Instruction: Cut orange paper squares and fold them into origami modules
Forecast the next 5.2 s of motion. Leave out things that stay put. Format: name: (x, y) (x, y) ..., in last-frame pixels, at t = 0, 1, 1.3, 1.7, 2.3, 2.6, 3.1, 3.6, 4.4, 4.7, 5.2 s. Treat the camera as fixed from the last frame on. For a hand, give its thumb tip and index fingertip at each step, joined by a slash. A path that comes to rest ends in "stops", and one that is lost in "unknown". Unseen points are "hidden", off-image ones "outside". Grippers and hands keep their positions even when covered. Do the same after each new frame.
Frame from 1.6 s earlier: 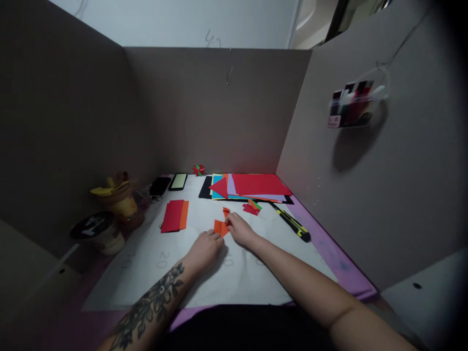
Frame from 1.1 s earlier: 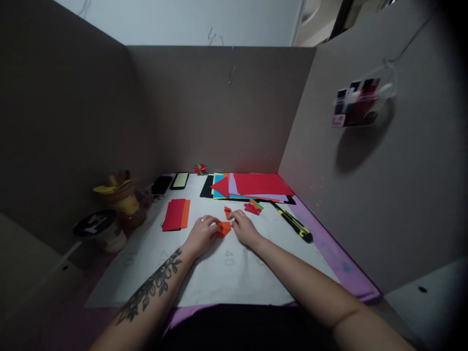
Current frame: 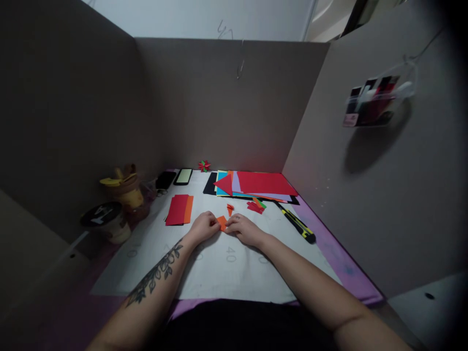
left hand: (219, 224)/(217, 228) (218, 224)/(216, 227) (218, 224)/(216, 228) (216, 225)/(214, 227) (212, 226)/(215, 224) (207, 223)/(213, 222) (216, 227)/(214, 222) (214, 226)/(215, 223) (224, 226)/(224, 224) (223, 224)/(224, 224) (219, 219)/(218, 217)
right hand: (231, 231)/(223, 234) (231, 231)/(222, 234) (233, 231)/(222, 233) (230, 233)/(223, 235) (228, 235)/(218, 234) (225, 235)/(213, 229) (229, 233)/(223, 238) (233, 233)/(221, 229) (239, 222)/(234, 222) (236, 221)/(232, 220) (234, 221)/(230, 211)

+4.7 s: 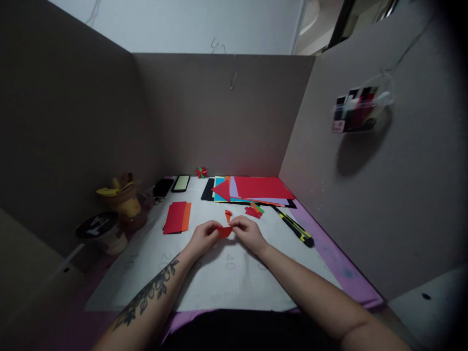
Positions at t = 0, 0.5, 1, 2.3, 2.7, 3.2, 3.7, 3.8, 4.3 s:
orange paper square: (225, 232) (222, 226) (226, 227) (228, 226) (227, 224) (227, 221) (227, 224) stops
left hand: (221, 231)/(223, 231) (217, 226)/(216, 223) (216, 222)/(217, 223) (219, 230)/(222, 229) (220, 229)/(220, 226) (220, 227)/(219, 227) (222, 228)/(218, 232) stops

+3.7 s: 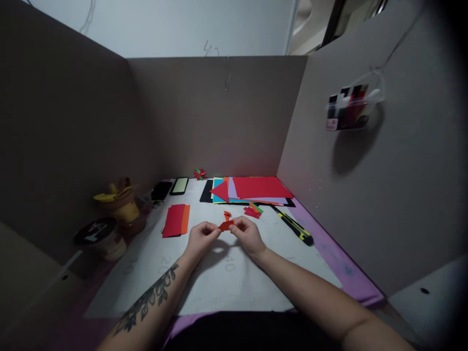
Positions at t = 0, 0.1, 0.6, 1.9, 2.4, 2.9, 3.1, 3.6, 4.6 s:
orange paper square: (226, 225) (226, 226) (226, 228) (226, 231) (226, 232) (227, 232) (228, 232) (226, 234) (225, 237)
right hand: (230, 226)/(235, 228) (230, 225)/(236, 229) (230, 227)/(235, 232) (230, 230)/(236, 235) (231, 230)/(237, 234) (232, 228)/(236, 226) (231, 231)/(230, 225) (231, 229)/(230, 234) (227, 232)/(227, 235)

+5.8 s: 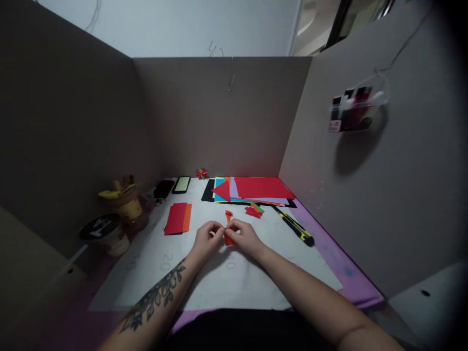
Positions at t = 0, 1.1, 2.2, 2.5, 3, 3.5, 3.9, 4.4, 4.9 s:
orange paper square: (229, 237) (228, 227) (225, 225) (225, 229) (221, 230) (223, 235) stops
left hand: (222, 229)/(224, 232) (223, 227)/(224, 226) (220, 227)/(217, 217) (224, 238)/(226, 231) (219, 236)/(216, 220) (221, 249)/(231, 249) (221, 252)/(228, 252) (222, 254)/(227, 254) (221, 254)/(229, 248)
right hand: (228, 230)/(228, 232) (236, 227)/(231, 226) (235, 228)/(230, 217) (239, 228)/(233, 215) (227, 234)/(224, 236) (229, 238)/(228, 241) (228, 236)/(228, 237) (225, 233)/(227, 234) (225, 233)/(226, 235)

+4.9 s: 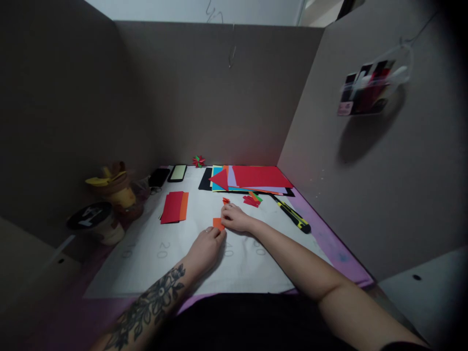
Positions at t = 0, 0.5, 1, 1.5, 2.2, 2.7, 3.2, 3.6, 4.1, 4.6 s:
left hand: (218, 242)/(226, 236) (219, 242)/(224, 241) (214, 241)/(222, 237) (218, 241)/(224, 238) (221, 242)/(226, 241) (221, 244)/(227, 241) (221, 246)/(226, 242) (222, 246)/(226, 243) (222, 249)/(225, 247) (208, 229)/(214, 230)
right hand: (222, 222)/(223, 223) (223, 221)/(224, 223) (223, 221)/(225, 222) (222, 222)/(224, 222) (223, 221)/(225, 222) (225, 216)/(226, 211) (226, 219)/(227, 212) (231, 210)/(232, 208) (230, 226)/(224, 230) (234, 234)/(225, 235)

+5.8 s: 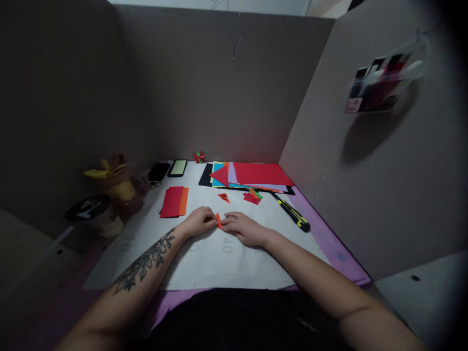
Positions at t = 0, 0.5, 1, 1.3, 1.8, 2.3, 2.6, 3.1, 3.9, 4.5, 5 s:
left hand: (217, 222)/(216, 225) (217, 221)/(215, 224) (216, 220)/(214, 223) (217, 220)/(215, 222) (216, 219)/(215, 222) (215, 220)/(214, 221) (212, 218)/(209, 217) (208, 216)/(209, 209) (208, 215)/(212, 216) (217, 214)/(214, 217) (222, 220)/(220, 207)

